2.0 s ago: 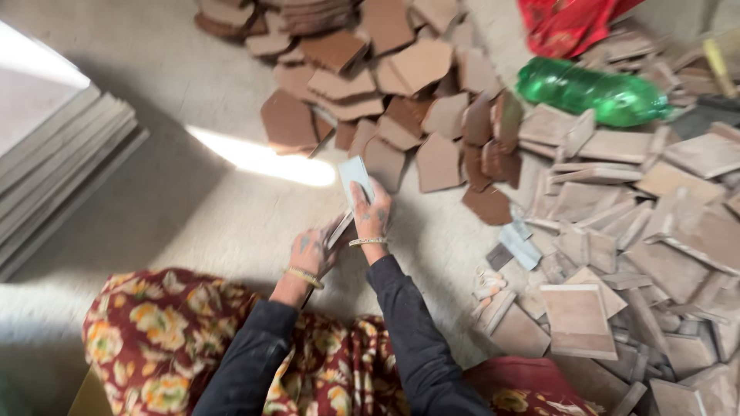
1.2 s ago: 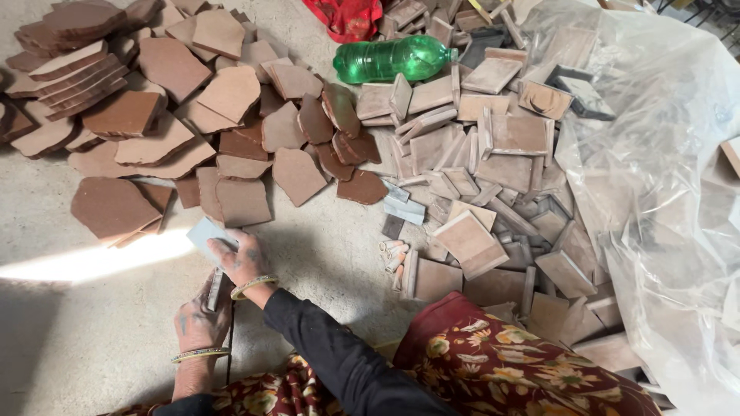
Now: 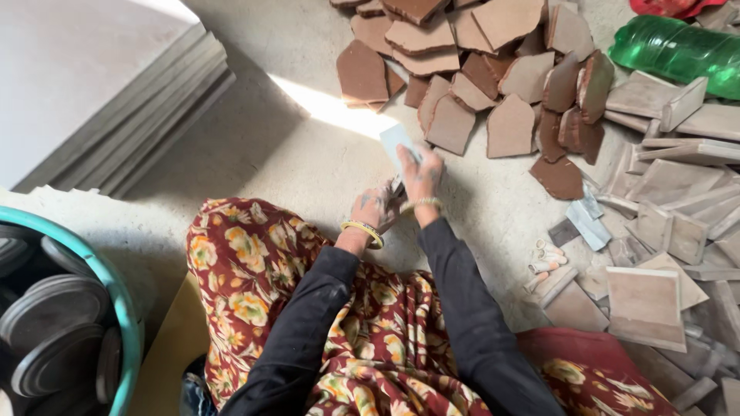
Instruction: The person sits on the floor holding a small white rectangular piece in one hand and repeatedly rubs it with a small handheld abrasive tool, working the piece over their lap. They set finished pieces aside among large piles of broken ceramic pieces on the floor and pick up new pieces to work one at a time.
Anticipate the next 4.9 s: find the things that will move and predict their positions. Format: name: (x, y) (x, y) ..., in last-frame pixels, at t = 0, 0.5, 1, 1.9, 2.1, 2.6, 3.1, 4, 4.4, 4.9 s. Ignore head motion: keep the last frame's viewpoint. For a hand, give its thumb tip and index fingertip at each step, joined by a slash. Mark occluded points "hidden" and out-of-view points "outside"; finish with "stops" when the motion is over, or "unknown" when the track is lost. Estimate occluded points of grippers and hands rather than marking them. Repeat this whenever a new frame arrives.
pale blue folded sandpaper: (399, 147) (420, 139) (424, 154) (405, 149) (405, 147) (400, 143) (403, 150) (422, 150) (419, 160) (413, 165)
small pale tile piece: (397, 187) (400, 183) (402, 179) (397, 201) (401, 195) (394, 191) (394, 199) stops
left hand: (399, 198)/(393, 186) (394, 205)/(394, 180) (393, 217)/(392, 178) (394, 217)/(395, 177) (391, 217)/(396, 172) (393, 208)/(393, 174) (390, 212)/(396, 182) (392, 225)/(401, 183) stops
right hand: (397, 147)/(406, 151) (413, 142)/(423, 140) (424, 149)/(427, 153) (406, 145)/(416, 150) (409, 137)/(414, 150) (400, 140)/(408, 150) (401, 149)/(414, 159) (415, 157)/(423, 163) (415, 163)/(423, 172) (413, 171)/(427, 171)

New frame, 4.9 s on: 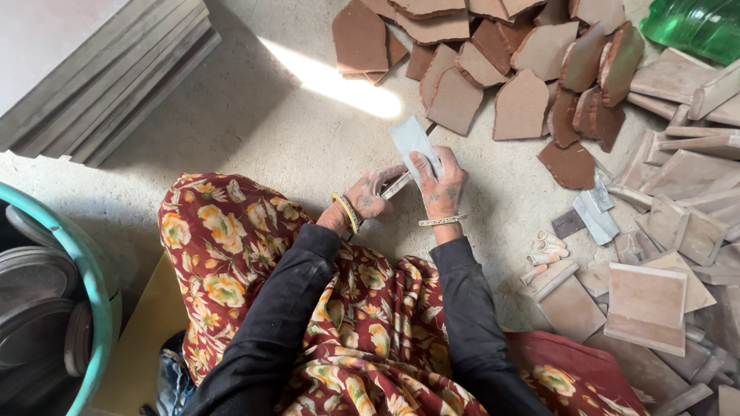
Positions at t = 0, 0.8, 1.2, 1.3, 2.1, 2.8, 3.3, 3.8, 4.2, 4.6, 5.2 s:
pale blue folded sandpaper: (414, 146) (412, 140) (439, 142) (425, 146) (416, 141) (409, 141) (423, 123) (402, 130) (445, 136) (398, 134) (391, 141)
small pale tile piece: (397, 185) (398, 185) (398, 173) (396, 173) (397, 178) (394, 171) (404, 178) (392, 179) (398, 164) (390, 179) (387, 181)
left hand: (388, 207)/(405, 164) (386, 205)/(415, 171) (387, 201)/(414, 152) (387, 200)/(410, 154) (388, 201)/(414, 168) (407, 187)/(400, 140) (402, 199)/(409, 150) (395, 201)/(402, 154) (399, 197)/(409, 139) (405, 184)/(402, 149) (400, 187)/(403, 162)
right hand: (413, 152)/(429, 152) (411, 153)/(425, 147) (438, 149)/(447, 150) (425, 156)/(438, 154) (414, 150)/(427, 146) (410, 149)/(419, 153) (414, 131)/(423, 139) (404, 134)/(421, 136) (451, 143)/(445, 151) (398, 141)/(410, 148) (395, 143)/(406, 158)

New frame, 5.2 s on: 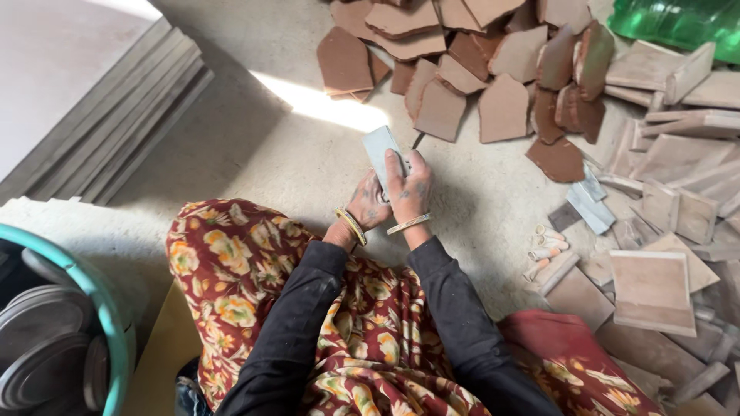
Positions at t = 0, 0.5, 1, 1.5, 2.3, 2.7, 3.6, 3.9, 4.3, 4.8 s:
pale blue folded sandpaper: (383, 154) (375, 152) (396, 148) (388, 152) (383, 164) (384, 146) (396, 158) (402, 147) (393, 152) (378, 143)
small pale tile piece: (383, 193) (373, 192) (388, 189) (375, 189) (362, 169) (365, 173) (373, 168) stops
left hand: (396, 197)/(396, 173) (392, 194)/(392, 179) (389, 210)/(392, 166) (381, 202)/(377, 180) (364, 186)/(366, 174) (370, 190)/(374, 173) (373, 187)/(375, 172) (377, 184)/(378, 168) (382, 186)/(380, 171) (380, 180)/(378, 169)
right hand: (387, 155)/(399, 168) (380, 154)/(390, 167) (402, 150)/(400, 164) (394, 159)/(394, 165) (379, 168)/(386, 163) (381, 155)/(386, 162) (390, 160)/(396, 166) (396, 156)/(404, 165) (390, 157)/(394, 165) (375, 153)/(385, 160)

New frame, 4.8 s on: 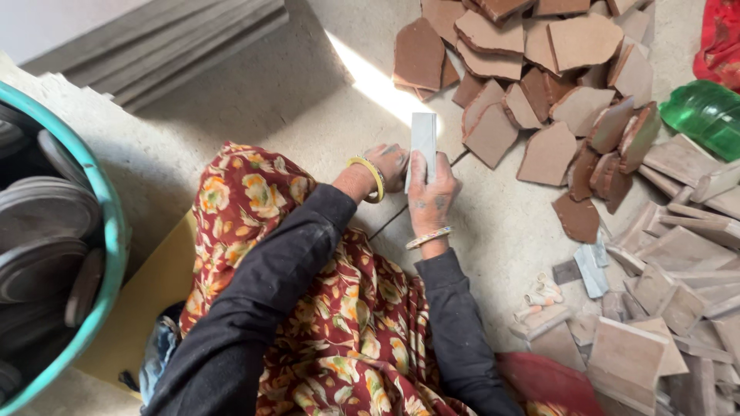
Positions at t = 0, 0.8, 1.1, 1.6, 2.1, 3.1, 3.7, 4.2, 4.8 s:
pale blue folded sandpaper: (423, 146) (462, 158) (472, 165) (470, 153) (462, 144) (466, 172) (467, 173) (468, 172) (471, 159)
small pale tile piece: (406, 170) (436, 172) (439, 177) (437, 186) (425, 188) (431, 182) (435, 186) stops
left hand: (404, 181)/(404, 169) (434, 185)/(449, 156) (424, 195)/(445, 163) (436, 207)/(442, 169) (414, 204)/(429, 157) (412, 189)/(442, 175) (417, 195)/(445, 183) (420, 195)/(452, 186) (429, 198)/(446, 183)
right hand: (417, 154)/(423, 164) (455, 165)/(459, 172) (465, 167)/(468, 178) (465, 153)/(466, 163) (453, 148)/(453, 161) (457, 177)/(464, 188) (463, 178)/(465, 189) (464, 176)/(470, 187) (464, 163)/(467, 171)

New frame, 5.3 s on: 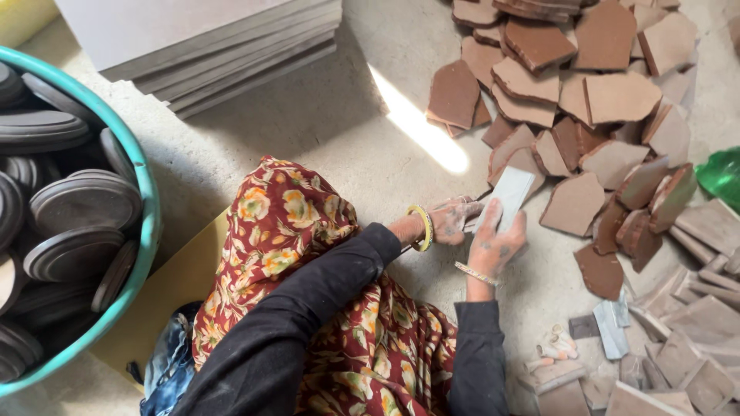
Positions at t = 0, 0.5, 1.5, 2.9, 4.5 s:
pale blue folded sandpaper: (509, 196) (505, 197) (528, 230) (508, 263) hidden
small pale tile piece: (474, 221) (471, 225) (450, 237) stops
stack of large grey slabs: (202, 29) (202, 29) (204, 4) outside outside
left hand: (463, 233)/(487, 206) (454, 257)/(474, 205) (174, 100)/(147, 91) (298, 32)/(282, 14) outside
right hand: (499, 199)/(504, 209) (496, 198)/(496, 205) (514, 235)/(518, 236) (497, 262)/(503, 270) unknown

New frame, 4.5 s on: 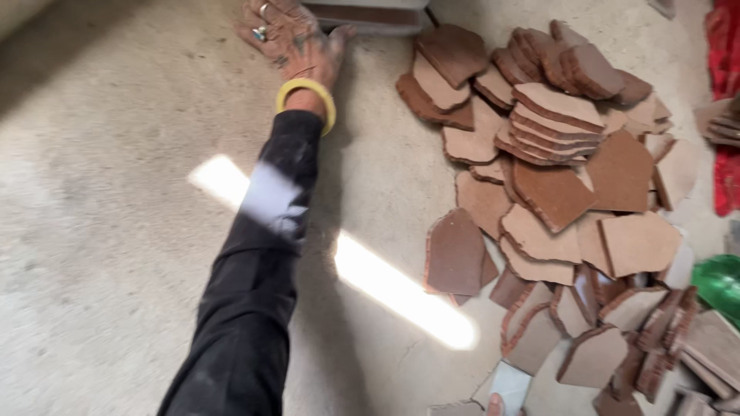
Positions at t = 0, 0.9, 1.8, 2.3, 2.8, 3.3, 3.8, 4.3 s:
pale blue folded sandpaper: hidden (475, 346) (484, 376) (461, 359) (433, 356) (444, 382) (454, 386) (451, 369)
small pale tile piece: (456, 409) (456, 409) (439, 381) (429, 371) (412, 355) (413, 367) (415, 390) (416, 393)
left hand: (347, 26)/outside (347, 215)/(323, 192) (433, 404)/(431, 308) (425, 381)/(429, 352) (416, 367)/(410, 334) (417, 380)/(410, 352) (417, 408)/(414, 371) (412, 402)/(413, 373)

